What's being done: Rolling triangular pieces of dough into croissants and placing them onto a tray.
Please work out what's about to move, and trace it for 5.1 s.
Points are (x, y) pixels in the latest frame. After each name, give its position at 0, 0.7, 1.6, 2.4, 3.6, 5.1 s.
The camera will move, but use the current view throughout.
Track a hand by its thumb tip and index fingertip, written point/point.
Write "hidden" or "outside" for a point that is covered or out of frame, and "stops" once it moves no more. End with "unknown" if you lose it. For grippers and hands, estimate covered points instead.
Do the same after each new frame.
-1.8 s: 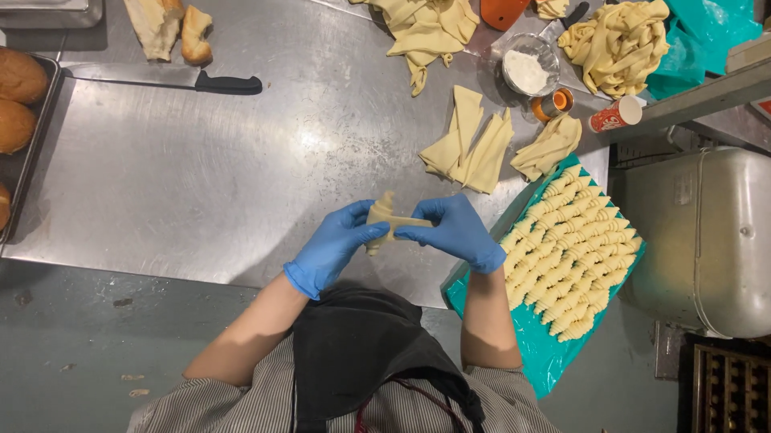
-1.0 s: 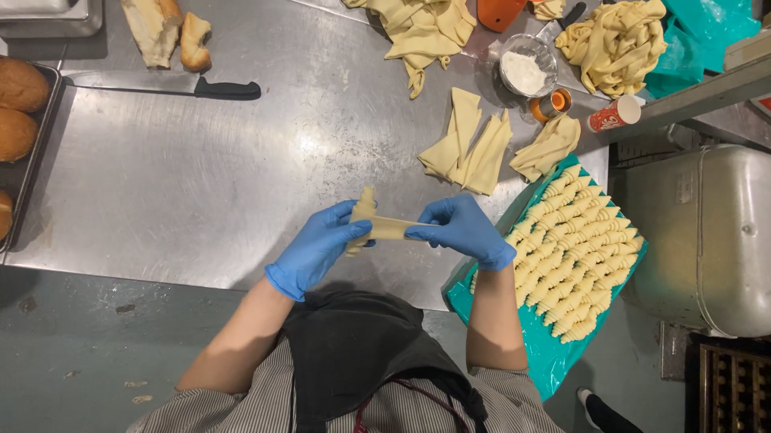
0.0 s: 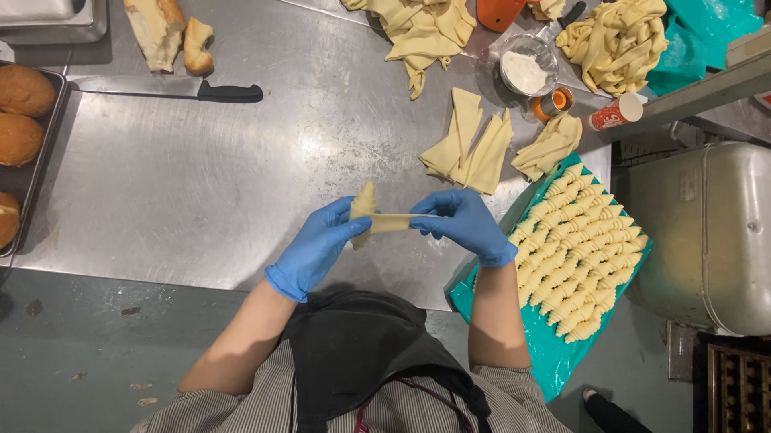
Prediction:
croissant dough piece: (365, 215) (364, 216) (346, 215) (273, 247) (542, 301) (534, 304)
left hand: (364, 222)/(372, 205) (367, 222)/(375, 201) (344, 221)/(353, 201) (254, 268)/(264, 238) (356, 224)/(363, 234) (346, 214)/(352, 228)
right hand: (415, 221)/(413, 217) (416, 221)/(414, 209) (380, 214)/(377, 203) (297, 245)/(290, 240) (536, 302)/(550, 306) (504, 161)/(502, 167)

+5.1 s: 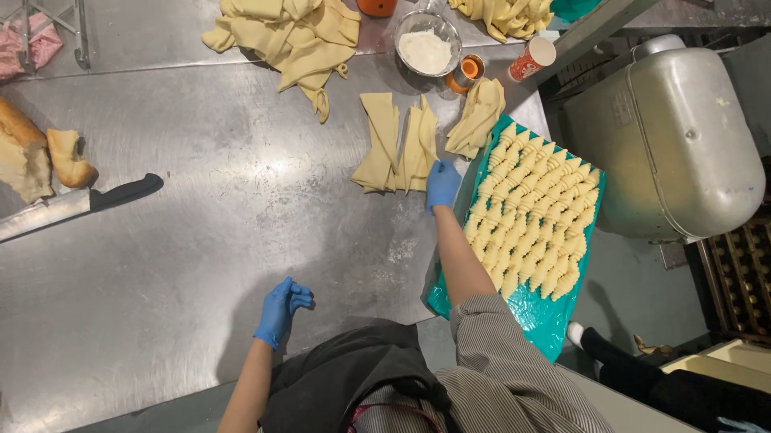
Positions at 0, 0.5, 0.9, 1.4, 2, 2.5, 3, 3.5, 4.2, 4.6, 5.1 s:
croissant dough piece: (426, 147) (376, 239) (335, 329) (320, 305) (311, 310) (309, 292) (298, 269) (298, 256) stops
left hand: (288, 278)/(300, 291) (345, 242)/(370, 250) (321, 323)/(352, 311) (339, 328)/(343, 317) (319, 330)/(335, 313) (337, 326)/(342, 318) (335, 326)/(340, 324) (338, 312)/(342, 316) (342, 316)/(344, 319) stops
right hand: (437, 160)/(437, 164) (361, 252)/(367, 245) (361, 283)/(362, 299) (313, 317)/(305, 299) (301, 314)/(295, 298) (288, 273)/(282, 264) (259, 203)/(258, 208) (256, 191)/(256, 198) (253, 175)/(250, 184) (251, 164)/(247, 174) (248, 167)/(243, 149)

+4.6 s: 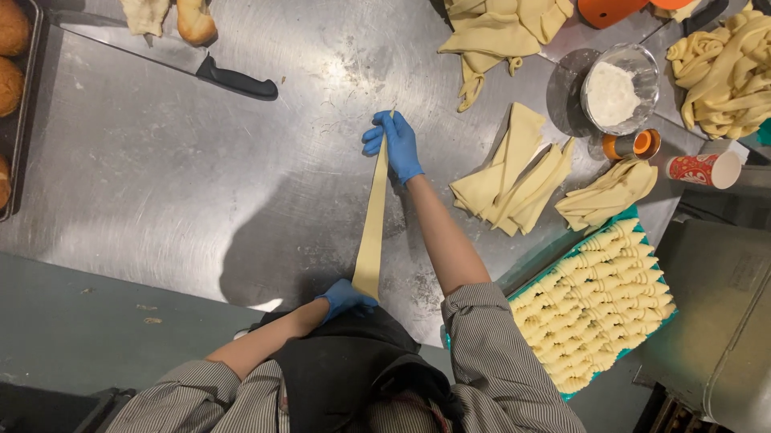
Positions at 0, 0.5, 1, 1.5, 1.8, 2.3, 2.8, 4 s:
croissant dough piece: (373, 223) (369, 224) (373, 212) (373, 224) (375, 227) (374, 239) stops
left hand: (374, 303)/(371, 304) (373, 302)/(370, 304) (377, 285)/(364, 297) (355, 298)/(354, 289) (360, 292)/(357, 289) (350, 304)/(347, 298) (343, 310)/(355, 290) (357, 301)/(366, 283)
right hand: (385, 116)/(374, 121) (381, 117)/(388, 95) (391, 272)/(390, 258) (366, 290)/(370, 286) (367, 290)/(371, 284) (375, 296)/(382, 292) (367, 311)/(368, 292) (371, 282)/(372, 270)

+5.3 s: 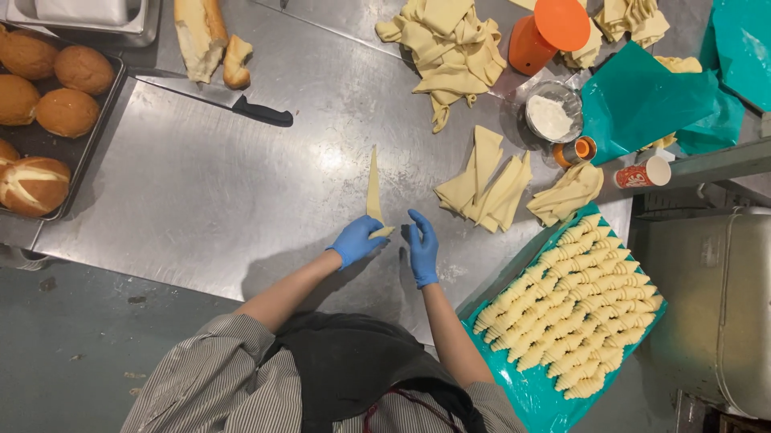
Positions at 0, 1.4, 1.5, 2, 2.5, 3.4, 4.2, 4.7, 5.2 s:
croissant dough piece: (376, 214) (367, 232) (354, 232) (331, 235) (350, 241) (347, 245) (311, 232) (272, 242) (326, 237)
left hand: (388, 236)/(381, 232) (368, 238)/(374, 218) (354, 235)/(361, 215) (329, 239)/(338, 223) (350, 245)/(362, 226) (346, 251)/(355, 230) (312, 239)/(321, 218) (269, 247)/(283, 224) (327, 243)/(337, 221)
right hand: (412, 225)/(412, 212) (380, 241)/(388, 246) (378, 242)/(387, 243) (349, 241)/(359, 241) (364, 244)/(377, 247) (367, 255)/(370, 247) (333, 239)/(330, 229) (320, 234)/(319, 221) (356, 236)/(355, 222)

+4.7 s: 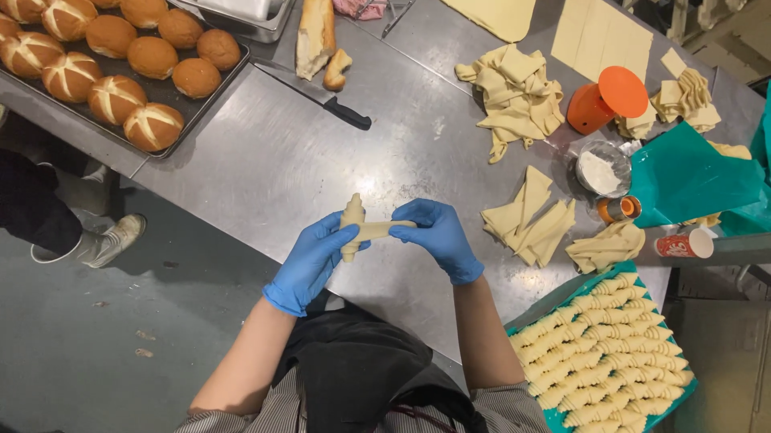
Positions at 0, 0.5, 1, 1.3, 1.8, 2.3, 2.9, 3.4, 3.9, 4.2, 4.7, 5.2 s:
croissant dough piece: (353, 226) (398, 233) (410, 232) (417, 232) (456, 250) (499, 312) (581, 419) (591, 413) (591, 413) (591, 413) hidden hidden
croissant dough piece: hidden hidden hidden hidden hidden hidden hidden hidden (561, 233) (561, 233) (608, 226) (498, 214)
left hand: (352, 229)/(362, 214) (400, 239)/(408, 223) (412, 238)/(420, 223) (415, 235)/(425, 222) (445, 238)/(461, 246) (507, 299)/(503, 330) (414, 245)/(415, 270) (421, 259)/(419, 276) (413, 262)/(412, 277) (412, 257)/(412, 271) (408, 261)/(409, 276) (411, 251)/(423, 272)
right hand: (394, 230)/(395, 218) (423, 240)/(424, 228) (446, 243)/(449, 235) (441, 244)/(442, 235) (467, 262)/(466, 254) (499, 325)/(498, 304) (571, 405)/(586, 422) (596, 374)/(607, 381) (533, 253)/(563, 245) (537, 253)/(552, 245) (641, 223)/(640, 224) (490, 242)/(491, 234)

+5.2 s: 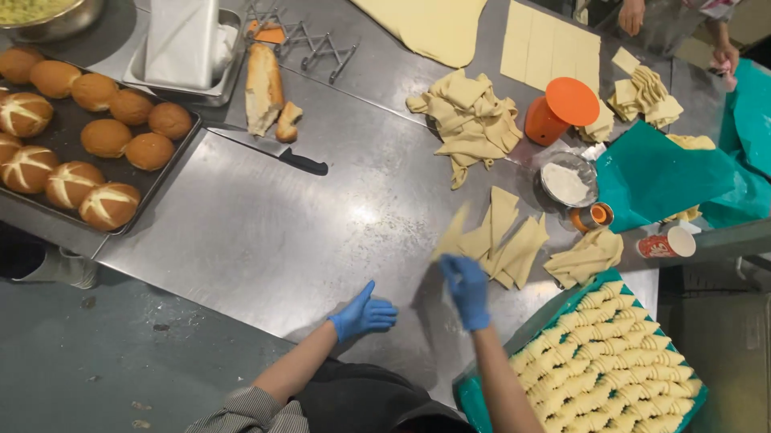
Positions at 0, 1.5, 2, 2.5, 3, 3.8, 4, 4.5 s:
croissant dough piece: (453, 236) (373, 283) (372, 276) (370, 282) (374, 285) (372, 288) (371, 284) (380, 283)
left hand: (376, 282)/(392, 302) (378, 311)/(377, 315) (373, 325)/(369, 332) (371, 334)/(369, 339) (378, 341)/(372, 347) (383, 342)/(379, 349) (381, 331)/(368, 345) (368, 345)/(365, 323)
right hand: (445, 266)/(445, 258) (370, 251)/(367, 252) (380, 215)/(377, 219) (380, 206)/(377, 209) (377, 199)/(375, 203) (366, 194)/(371, 193) (372, 188)/(376, 183) (393, 290)/(402, 267)

